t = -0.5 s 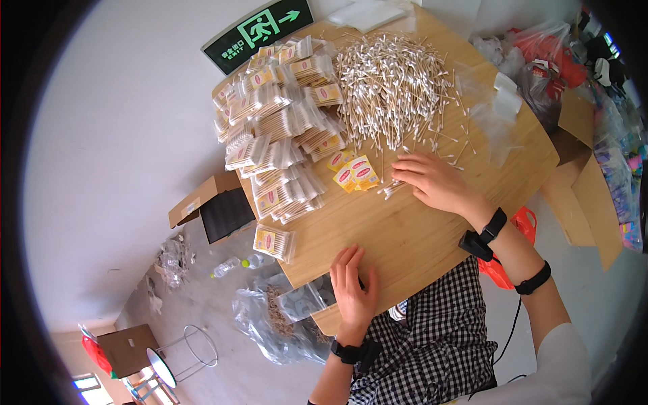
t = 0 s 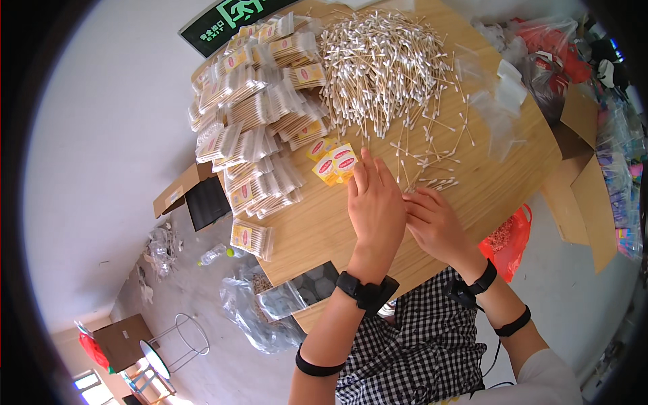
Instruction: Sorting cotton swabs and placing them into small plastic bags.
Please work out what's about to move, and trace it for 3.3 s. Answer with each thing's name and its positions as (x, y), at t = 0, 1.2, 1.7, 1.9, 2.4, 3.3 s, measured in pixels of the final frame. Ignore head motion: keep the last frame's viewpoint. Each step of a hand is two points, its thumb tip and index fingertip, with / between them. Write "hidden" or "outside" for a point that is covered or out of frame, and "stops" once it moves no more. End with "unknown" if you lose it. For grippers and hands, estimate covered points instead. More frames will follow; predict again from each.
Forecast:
small bunch of cotton swabs: hidden (398, 211) (379, 238) (378, 237) (379, 244) (376, 249)
single cotton swab: hidden hidden hidden hidden (418, 218) (388, 219)
left hand: (382, 192)/(377, 158) (356, 271)/(364, 252) (372, 255)/(364, 228) (388, 251)/(376, 217) (396, 259)/(371, 227) (403, 260)/(376, 228)
right hand: (406, 221)/(399, 212) (423, 194)/(414, 189) (406, 235)/(390, 218) (414, 232)/(399, 218) (441, 211)/(437, 212) (397, 239)/(394, 235)

